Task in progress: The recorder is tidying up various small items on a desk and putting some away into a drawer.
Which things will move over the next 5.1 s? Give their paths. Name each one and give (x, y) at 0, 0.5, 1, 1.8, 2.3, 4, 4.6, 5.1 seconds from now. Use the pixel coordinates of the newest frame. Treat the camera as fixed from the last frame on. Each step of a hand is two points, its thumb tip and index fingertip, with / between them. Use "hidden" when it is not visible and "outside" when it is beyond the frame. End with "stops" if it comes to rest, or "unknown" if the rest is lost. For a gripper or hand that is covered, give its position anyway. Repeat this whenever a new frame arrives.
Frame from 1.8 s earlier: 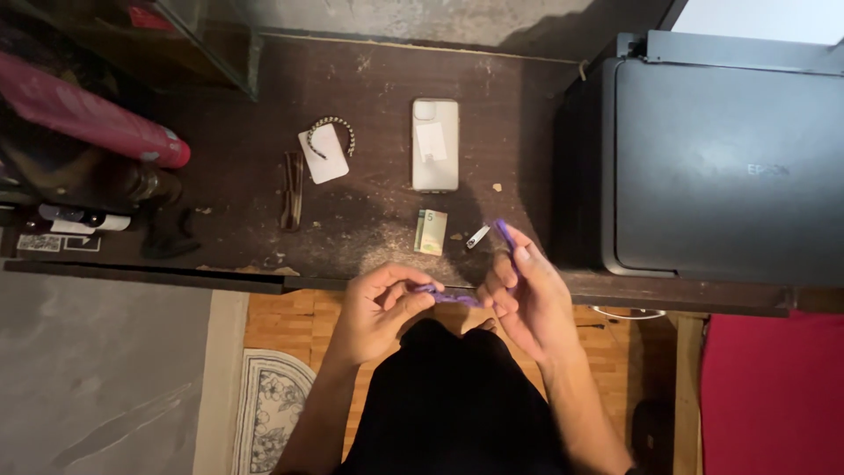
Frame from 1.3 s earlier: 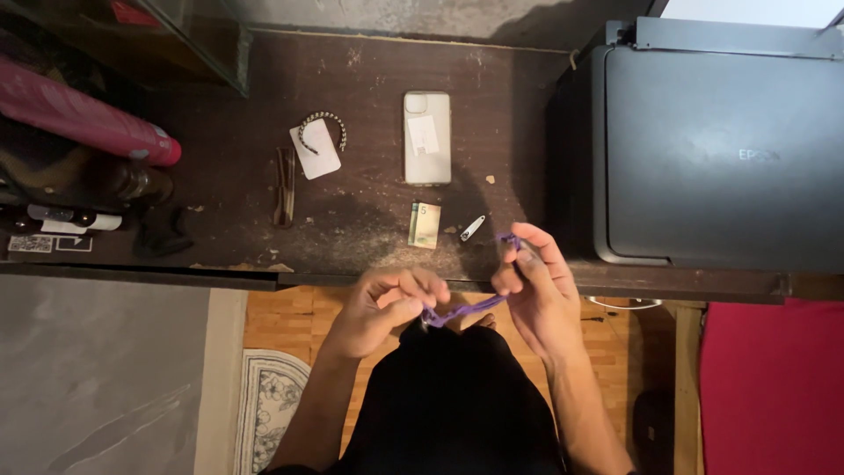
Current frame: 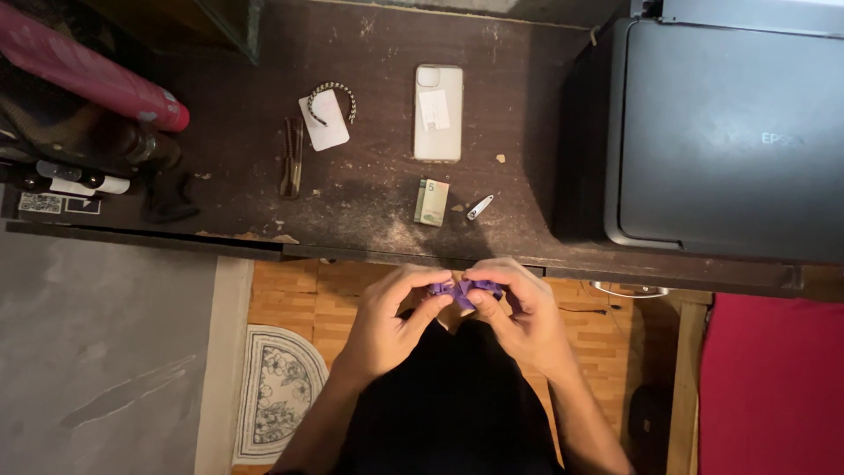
purple strap keychain: (464, 289) (455, 300) (441, 294) (395, 322) (344, 347) hidden (428, 336) (418, 345)
silver nail clipper: (480, 207) (480, 207) (480, 207) (451, 268) hidden hidden hidden hidden
folded brown glasses: (291, 158) (291, 158) (291, 158) (291, 158) (291, 158) (622, 342) (682, 368) hidden
dark wooden drawer: (633, 281) (633, 281) (633, 281) (633, 281) (633, 281) (626, 321) (673, 377) (673, 377)
left hand: (446, 298)/(445, 273) (443, 303)/(444, 284) (433, 299)/(440, 281) (369, 305)/(379, 295) (319, 336)/(336, 324) unknown
right hand: (472, 297)/(471, 275) (459, 308)/(459, 289) (448, 301)/(450, 286) (454, 268)/(453, 255) (328, 330)/(319, 316) (634, 342)/(613, 339) (756, 385)/(745, 377) (792, 381)/(775, 354)

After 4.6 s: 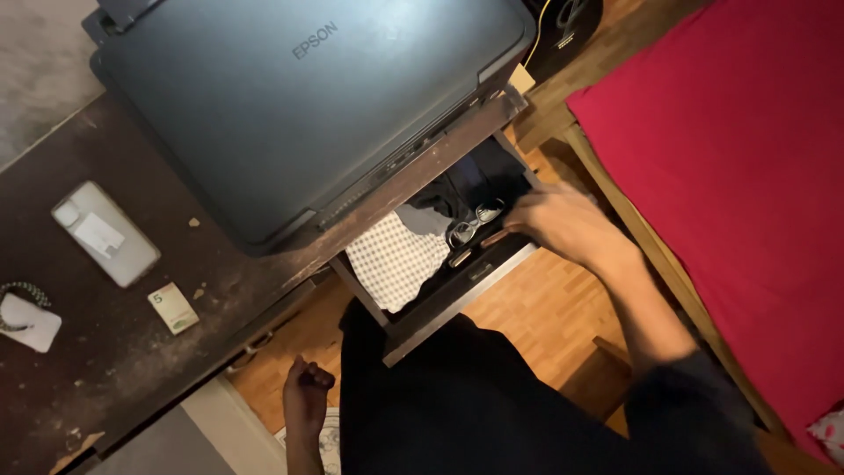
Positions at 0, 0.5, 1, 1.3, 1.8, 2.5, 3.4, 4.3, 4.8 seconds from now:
purple strap keychain: (318, 379) (314, 394) (320, 400) (294, 438) outside outside outside outside outside
dark wooden drawer: (462, 274) (462, 274) (473, 270) (438, 254) (388, 239) (403, 218) hidden hidden hidden
small white card: (29, 323) (29, 323) (29, 323) (29, 323) (29, 323) (20, 319) (75, 424) (72, 445) (106, 444)
left hand: (293, 360)/(303, 371) (292, 379)/(303, 382) (292, 386)/(305, 398) (265, 413)/(281, 423) (196, 452)/(213, 435) outside outside outside outside/(3, 467)
right hand: (516, 224)/(509, 222) (532, 199)/(506, 188) (485, 295)/(480, 276) (452, 268)/(446, 251) (399, 229)/(401, 216) (395, 218)/(395, 207) (167, 350)/(161, 328) (117, 350)/(118, 320) (117, 344)/(113, 328)

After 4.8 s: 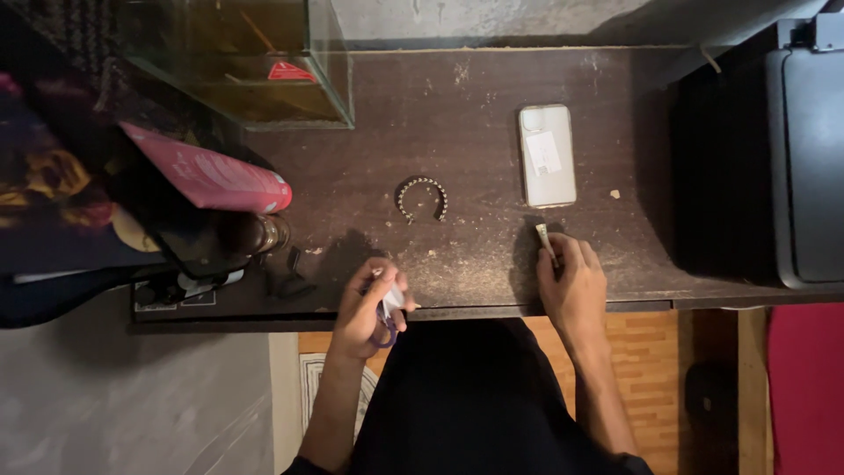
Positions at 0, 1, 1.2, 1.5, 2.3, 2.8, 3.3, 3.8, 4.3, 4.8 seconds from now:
purple strap keychain: (382, 330) (373, 278) (371, 267) (375, 262) (431, 270) (495, 242) (519, 236) (519, 236) (489, 255) (416, 309)
small white card: (390, 294) (377, 223) (374, 208) (384, 225) (426, 246) (372, 242) (370, 278) hidden hidden hidden
beaded bracelet: (422, 198) (415, 193) (401, 173) (394, 164) (393, 209) (363, 207) (366, 247) hidden hidden hidden
folded banknote: (546, 244) (545, 260) (546, 260) (544, 259) (456, 276) (530, 264) (552, 263) hidden hidden hidden
left hand: (390, 273)/(391, 273) (395, 228)/(407, 207) (392, 202)/(397, 195) (368, 195)/(376, 187) (405, 217)/(417, 210) (340, 193)/(365, 195) (381, 245)/(389, 238) (429, 277)/(421, 255) (421, 263)/(418, 263) (387, 266)/(406, 289)
right hand: (544, 250)/(551, 237) (524, 254)/(532, 242) (525, 253)/(532, 242) (525, 251)/(531, 241) (438, 279)/(433, 280) (512, 258)/(508, 259) (536, 243)/(558, 223) (584, 256)/(588, 232) (488, 262)/(493, 253) (481, 265)/(493, 238)

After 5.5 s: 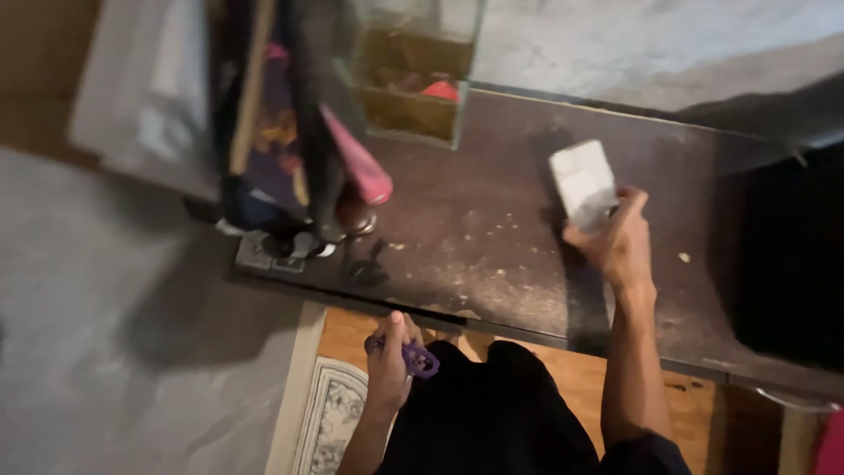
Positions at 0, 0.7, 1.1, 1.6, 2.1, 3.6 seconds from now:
purple strap keychain: (414, 358) (347, 395) (343, 394) (340, 387) (343, 383) (454, 454)
folded banknote: hidden hidden (477, 170) (476, 154) (455, 150) hidden
whitish phone case: (585, 185) (403, 164) (428, 168) (419, 142) (394, 138) outside
left hand: (393, 316)/(400, 344) (322, 356)/(337, 380) (318, 355)/(333, 378) (319, 348)/(333, 370) (321, 345)/(335, 367) (417, 426)/(442, 430)
right hand: (565, 227)/(619, 195) (415, 205)/(432, 146) (450, 181)/(453, 149) (457, 149)/(463, 135) (432, 147)/(442, 137) (776, 296)/(766, 289)

